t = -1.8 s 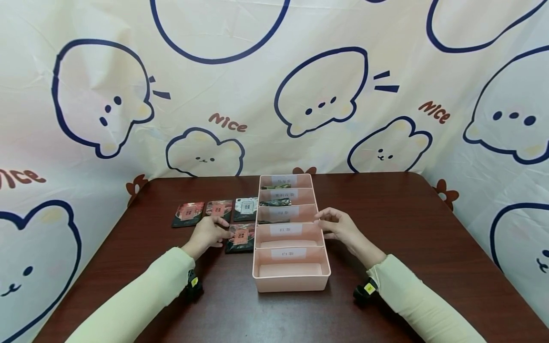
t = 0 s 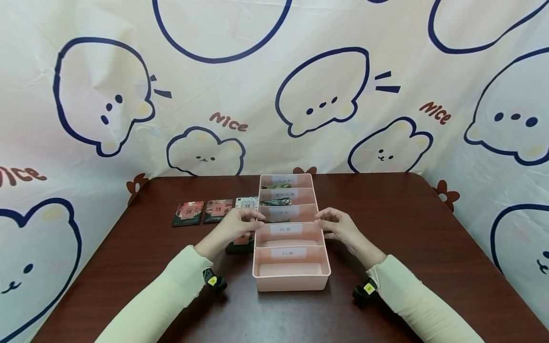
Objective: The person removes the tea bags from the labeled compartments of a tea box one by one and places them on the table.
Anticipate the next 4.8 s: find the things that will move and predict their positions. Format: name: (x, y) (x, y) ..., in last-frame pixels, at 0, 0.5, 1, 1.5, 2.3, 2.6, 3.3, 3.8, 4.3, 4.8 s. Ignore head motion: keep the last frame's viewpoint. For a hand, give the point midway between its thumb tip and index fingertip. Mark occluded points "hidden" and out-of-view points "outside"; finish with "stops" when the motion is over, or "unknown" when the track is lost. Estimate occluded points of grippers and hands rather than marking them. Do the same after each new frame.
green-label tea bag: (274, 218) (275, 218) (275, 217) (273, 212) (239, 200) (224, 209) (208, 230) (208, 238) stops
left hand: (257, 222) (259, 225) (259, 225) (254, 207) (219, 188) (206, 198) (194, 217) (196, 226) (200, 229) (201, 230)

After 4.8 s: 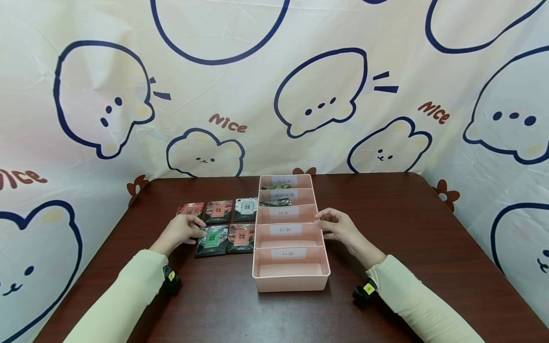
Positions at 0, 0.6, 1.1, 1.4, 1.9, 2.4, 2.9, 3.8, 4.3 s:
left hand: (201, 231) (201, 232) (200, 224) (211, 204) (247, 199) (257, 204) (259, 206) (257, 204) (252, 189)

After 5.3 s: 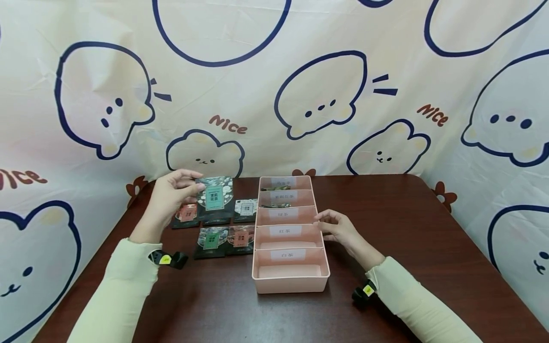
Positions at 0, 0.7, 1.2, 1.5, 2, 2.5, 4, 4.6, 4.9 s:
teal-label tea bag: (214, 198) (183, 227) (177, 244) (178, 245) (179, 245) (180, 245) hidden (178, 242) (178, 242)
left hand: (199, 181) (172, 213) (168, 230) (169, 233) (170, 234) (171, 236) (244, 193) (259, 206) (261, 208)

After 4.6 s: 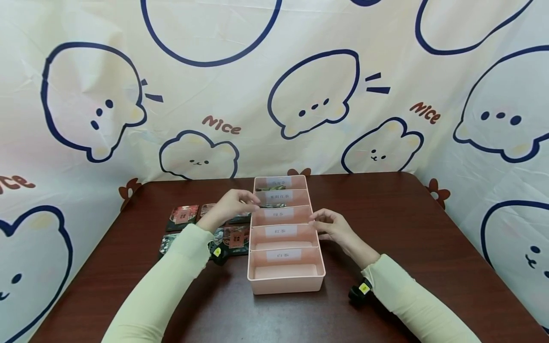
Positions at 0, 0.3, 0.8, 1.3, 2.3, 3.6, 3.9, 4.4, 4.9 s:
teal-label tea bag: (272, 205) (272, 205) (272, 204) (269, 200) (226, 203) (231, 274) (233, 277) stops
left hand: (254, 206) (257, 209) (257, 209) (252, 197) (208, 190) (220, 257) (223, 262) (225, 265) (226, 267)

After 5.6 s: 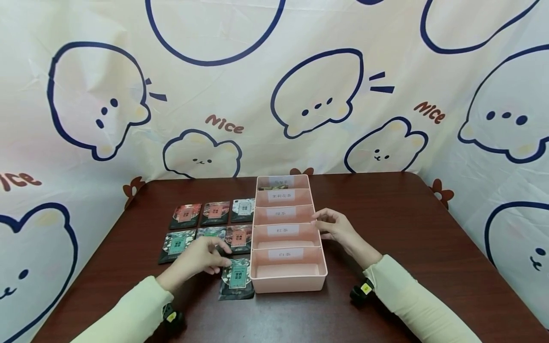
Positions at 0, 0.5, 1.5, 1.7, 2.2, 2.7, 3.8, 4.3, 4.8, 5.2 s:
yellow-green patterned tea bag: (274, 187) (274, 187) (274, 187) (274, 187) (275, 186) (275, 185) (258, 167) (243, 182) (225, 212) (221, 238)
left hand: (226, 257) (228, 195) (259, 189) (259, 192) (258, 191) (258, 191) (241, 156) (228, 170) (213, 200) (209, 225)

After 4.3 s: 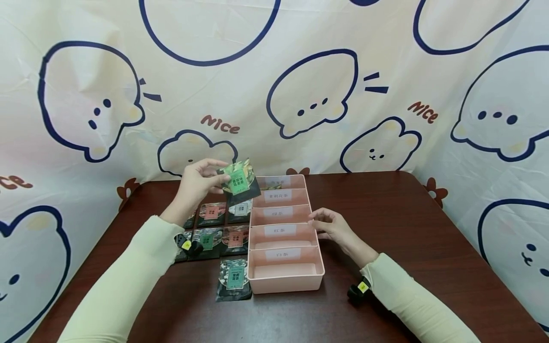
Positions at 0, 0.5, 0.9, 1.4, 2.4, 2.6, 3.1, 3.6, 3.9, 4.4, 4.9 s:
yellow-green patterned tea bag: (239, 182) (222, 212) (218, 239) (209, 261) (197, 279) (198, 279) (201, 281) stops
left hand: (224, 171) (209, 201) (205, 226) (200, 247) (191, 263) (192, 265) (194, 268) (194, 270) (194, 270) (194, 270) (188, 233)

